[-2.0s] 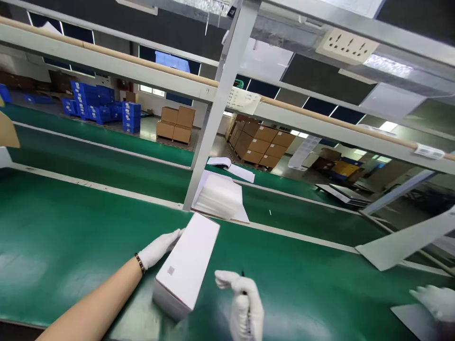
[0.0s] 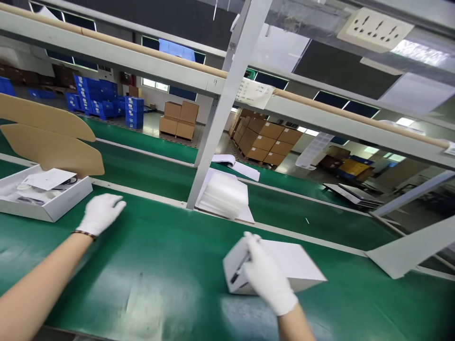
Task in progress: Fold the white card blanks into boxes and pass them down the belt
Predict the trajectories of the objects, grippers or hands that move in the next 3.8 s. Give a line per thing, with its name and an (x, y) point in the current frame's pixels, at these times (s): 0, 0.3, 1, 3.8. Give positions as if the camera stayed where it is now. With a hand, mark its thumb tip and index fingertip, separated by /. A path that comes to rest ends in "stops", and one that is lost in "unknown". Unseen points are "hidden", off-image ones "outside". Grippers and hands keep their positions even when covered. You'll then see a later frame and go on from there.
white cardboard box: (277, 265) (340, 271) (340, 271) hidden
white cardboard box: (46, 185) (42, 181) hidden (180, 292)
black pen: (240, 269) (268, 221) (251, 209) (223, 322)
left hand: (126, 203)/(122, 202) (86, 187)/(75, 188) unknown
right hand: (247, 260)/(242, 238) (260, 210)/(261, 207) (251, 197)/(255, 192) (213, 311)/(218, 306)

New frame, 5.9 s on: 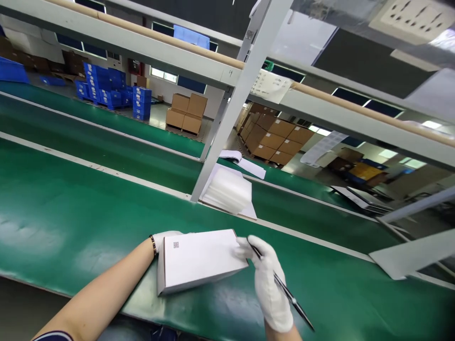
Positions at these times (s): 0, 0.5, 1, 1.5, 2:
white cardboard box: (200, 260) (202, 264) (202, 265) (200, 265) (245, 258)
black pen: (282, 285) (264, 239) (260, 238) (259, 289) (201, 270)
right hand: (261, 259)/(246, 243) (237, 228)/(244, 247) (236, 230)/(242, 248) (238, 247)/(233, 235) (216, 258)/(211, 236)

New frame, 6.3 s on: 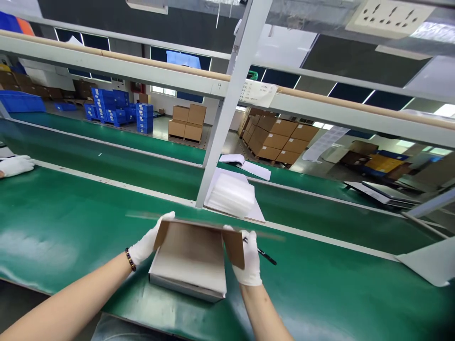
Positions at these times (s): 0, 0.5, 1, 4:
white cardboard box: (191, 260) (192, 252) (193, 274) (206, 264)
black pen: hidden hidden (257, 290) (271, 238)
left hand: (169, 225)/(176, 215) (172, 202)/(185, 204) (173, 265)/(183, 245) (198, 235)/(192, 248)

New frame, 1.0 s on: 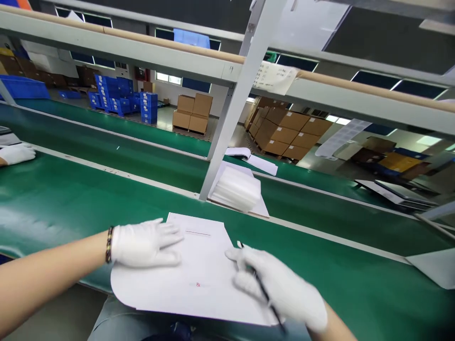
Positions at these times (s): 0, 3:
white cardboard box: (196, 267) (208, 257)
black pen: (262, 287) (278, 235)
left hand: (176, 258)/(186, 238) (201, 229)/(194, 241)
right hand: (237, 261)/(238, 262) (256, 218)/(245, 225)

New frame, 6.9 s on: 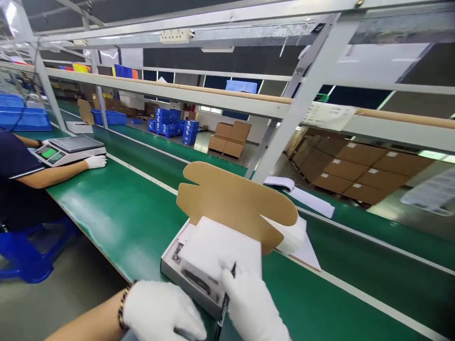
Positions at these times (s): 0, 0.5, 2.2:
white cardboard box: (212, 254) (227, 263) (216, 295)
black pen: (227, 301) (228, 277) outside
white foam sheet: (222, 252) (220, 263) hidden
right hand: (231, 282)/(215, 271) (223, 269)/(230, 260) outside

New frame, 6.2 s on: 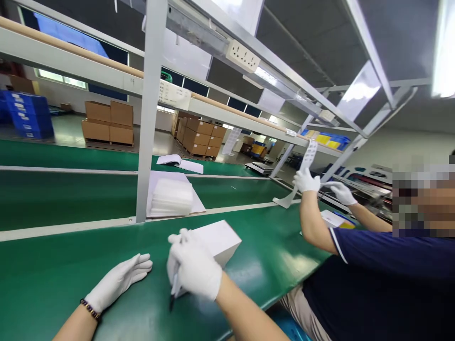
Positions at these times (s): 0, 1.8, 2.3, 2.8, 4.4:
black pen: (174, 287) (202, 221) hidden hidden (216, 242)
white foam sheet: hidden (187, 196) hidden hidden (154, 285)
left hand: (142, 254)/(150, 257) (88, 260)/(92, 256) unknown
right hand: (182, 268)/(173, 254) (193, 208)/(191, 199) unknown

